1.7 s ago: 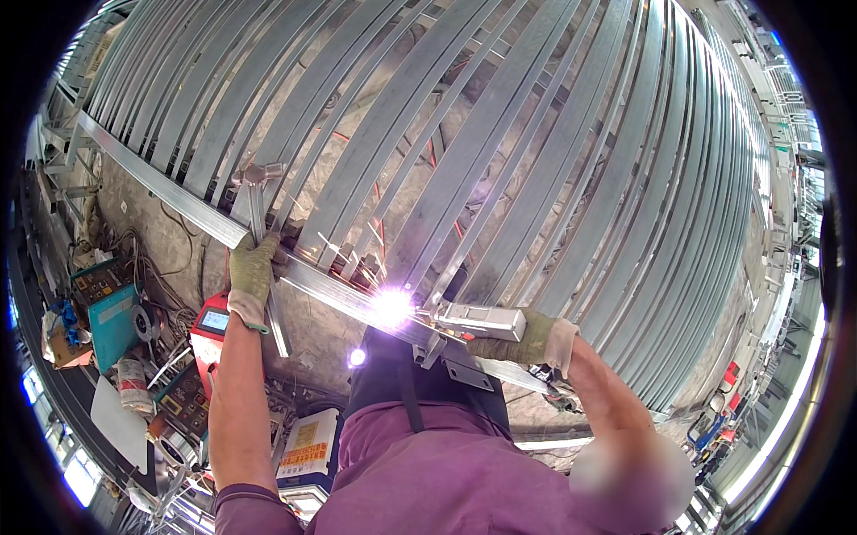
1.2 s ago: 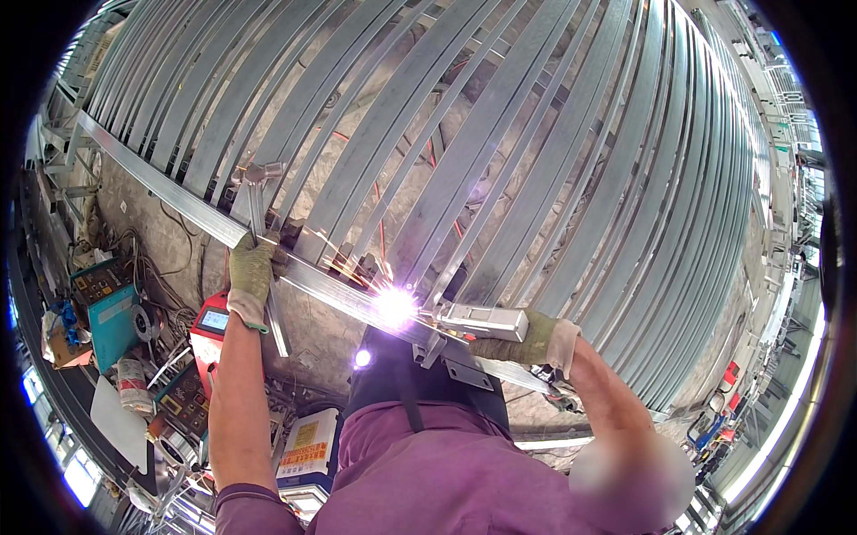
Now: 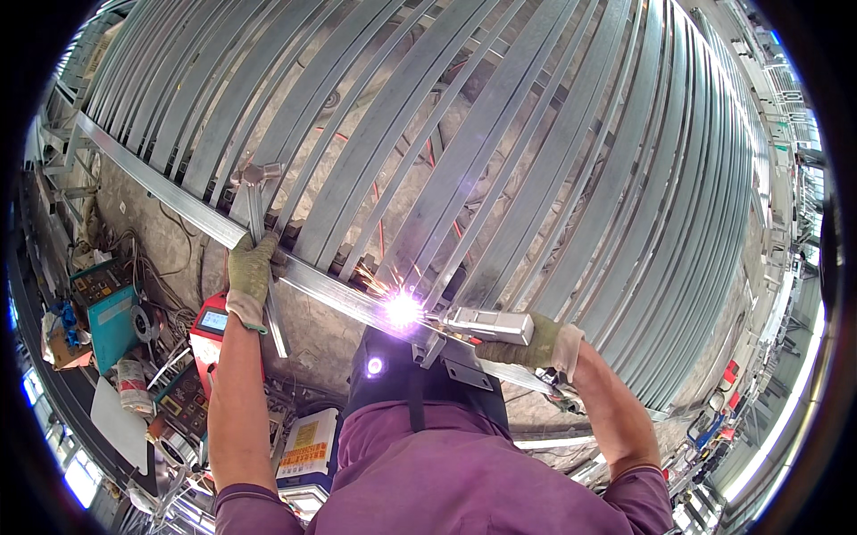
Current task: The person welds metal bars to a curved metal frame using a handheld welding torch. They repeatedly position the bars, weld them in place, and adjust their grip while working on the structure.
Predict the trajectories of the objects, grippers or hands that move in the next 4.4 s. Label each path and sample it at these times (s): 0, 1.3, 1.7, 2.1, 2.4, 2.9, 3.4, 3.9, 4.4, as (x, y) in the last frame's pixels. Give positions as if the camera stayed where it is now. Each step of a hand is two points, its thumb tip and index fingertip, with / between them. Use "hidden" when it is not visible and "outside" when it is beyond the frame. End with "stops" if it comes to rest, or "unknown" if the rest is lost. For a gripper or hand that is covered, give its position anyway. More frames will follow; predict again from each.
steel claw hammer: (257, 221) (364, 198) (370, 197) stops
silver handheld welding torch: (490, 325) (476, 338) (450, 309) (432, 296) (431, 298) (431, 300) (432, 300) (438, 304) (441, 309)
left hand: (273, 232)/(272, 239) (371, 221)/(364, 217) (371, 218)/(367, 223) stops
right hand: (480, 357)/(477, 331) (489, 335)/(464, 336) (442, 341)/(437, 317) (419, 328)/(416, 300) (418, 335)/(417, 306) (419, 334)/(420, 307) (420, 334)/(421, 309) (427, 338)/(431, 311) (432, 338)/(430, 315)

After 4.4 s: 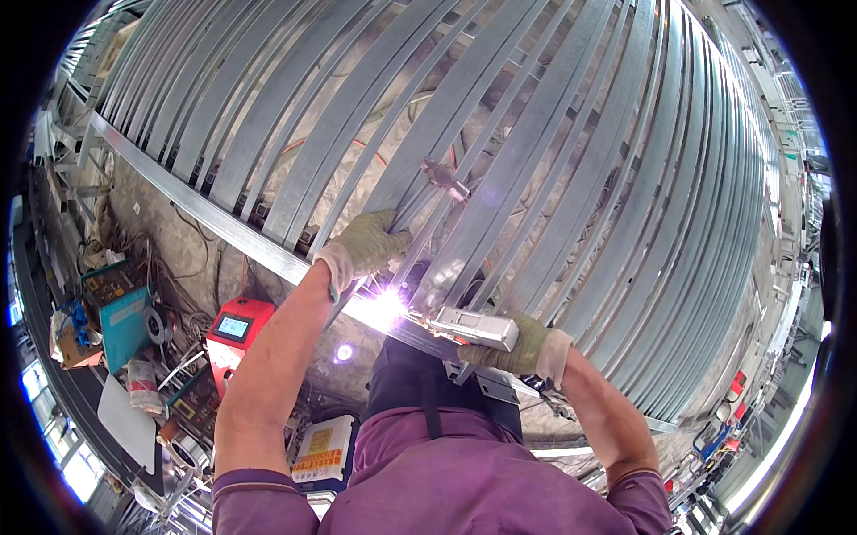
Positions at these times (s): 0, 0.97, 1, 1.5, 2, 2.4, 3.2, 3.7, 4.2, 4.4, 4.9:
steel claw hammer: (406, 214) (296, 314) (299, 317) (298, 270) (308, 255) (331, 186) (367, 179) stops
silver handheld welding torch: (474, 328) (526, 346) (529, 348) (506, 352) (472, 350) (445, 316) (415, 294) (411, 295) (415, 298) stops
left hand: (409, 239)/(404, 239) (313, 325)/(312, 330) (315, 326)/(314, 332) (306, 291)/(297, 291) (302, 280)/(290, 272) (330, 212)/(328, 216) (370, 202)/(366, 207) stops
right hand: (467, 356)/(462, 333) (515, 383)/(510, 353) (516, 383)/(511, 353) (507, 370)/(495, 349) (450, 378)/(455, 348) (419, 350)/(437, 324) (402, 324)/(404, 304) (401, 328)/(404, 307) (405, 333)/(408, 310) stops

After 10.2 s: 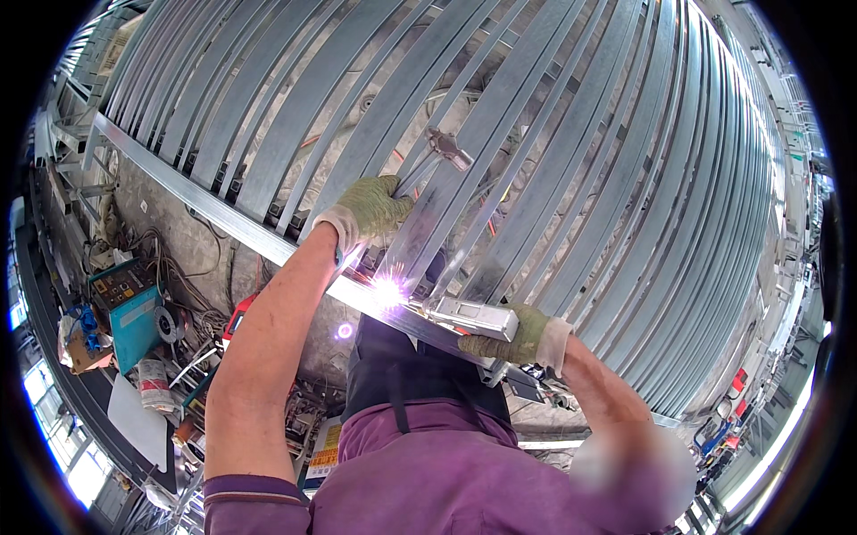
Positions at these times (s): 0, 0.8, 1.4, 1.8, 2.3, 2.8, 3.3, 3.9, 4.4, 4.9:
steel claw hammer: (407, 183) (407, 184) (405, 184) (406, 183) (404, 183) (402, 180) (400, 182) (360, 191) (324, 213) (331, 235)
silver handheld welding torch: (474, 318) (479, 320) (483, 322) (485, 323) (487, 325) (486, 327) (493, 350) (463, 337) (456, 341) (454, 338)
left hand: (411, 205)/(403, 207) (410, 204)/(400, 208) (409, 204)/(400, 206) (409, 204)/(401, 206) (407, 203)/(399, 206) (408, 200)/(401, 203) (410, 201)/(405, 206) (359, 213)/(358, 197) (323, 237)/(310, 219) (323, 259)/(310, 247)
right hand: (467, 350)/(469, 329) (471, 354)/(470, 327) (474, 354)/(474, 331) (477, 355)/(476, 331) (479, 356)/(481, 338) (478, 359)/(478, 338) (483, 371)/(485, 353) (454, 355)/(455, 341) (455, 346)/(449, 337) (447, 353)/(446, 334)

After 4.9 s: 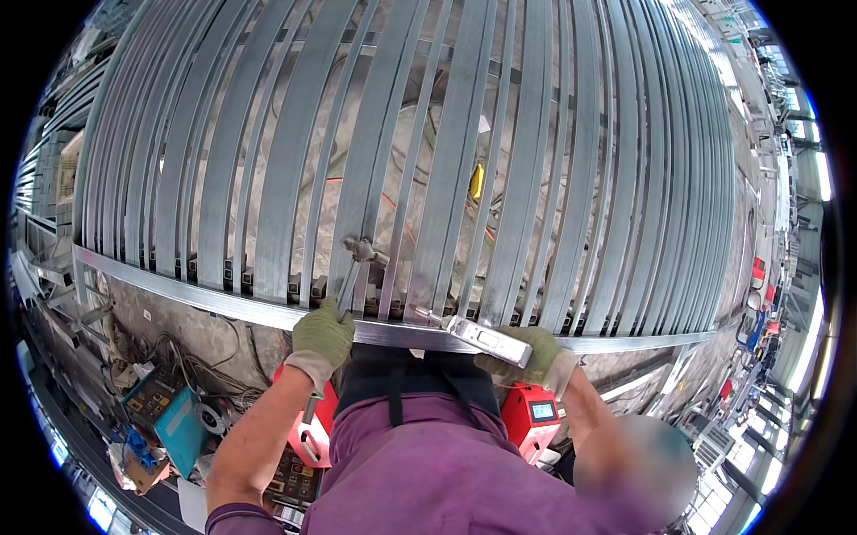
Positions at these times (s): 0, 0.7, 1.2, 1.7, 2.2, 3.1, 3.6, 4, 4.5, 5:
steel claw hammer: (347, 290) (366, 241) (387, 228) (388, 226) (387, 226) (387, 226) (387, 226) (387, 225) (317, 206) (334, 215)
silver handheld welding torch: (487, 341) (504, 334) (454, 317) (452, 316) (452, 318) (460, 319) (461, 319) (466, 323) (508, 344) (494, 351)
left hand: (348, 315)/(331, 308) (375, 262)/(368, 258) (390, 245)/(381, 229) (389, 241)/(380, 227) (389, 243)/(382, 235) (390, 243)/(381, 233) (389, 241)/(383, 232) (389, 242)/(385, 232) (332, 223)/(326, 217) (341, 232)/(337, 228)
right hand: (486, 356)/(478, 339) (505, 332)/(492, 332) (456, 350)/(460, 327) (452, 349)/(454, 328) (454, 352)/(459, 332) (461, 353)/(466, 331) (461, 355)/(468, 333) (464, 355)/(472, 330) (496, 376)/(496, 356) (488, 385)/(485, 357)

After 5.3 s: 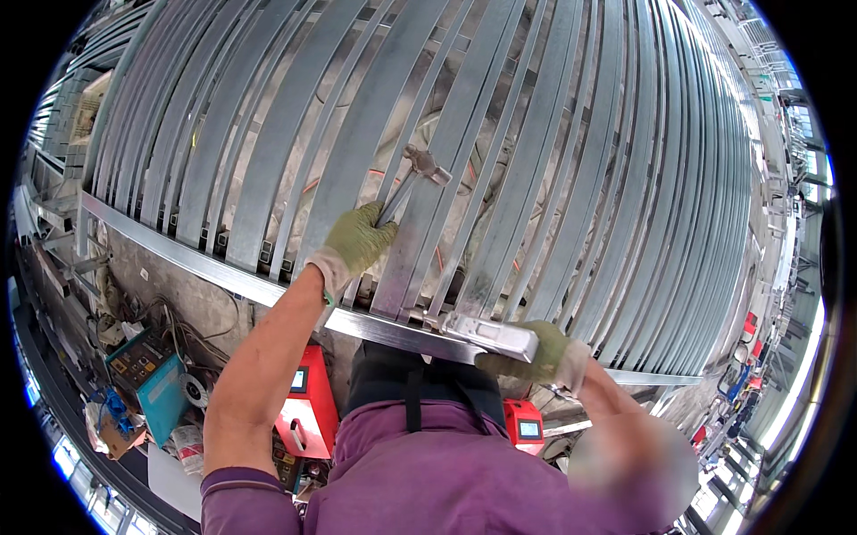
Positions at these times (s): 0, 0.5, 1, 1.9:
silver handheld welding torch: (489, 336) (538, 385) (473, 309) (450, 320)
right hand: (487, 366)/(489, 340) (525, 406)/(521, 388) (462, 347)/(459, 319) (448, 355)/(444, 327)

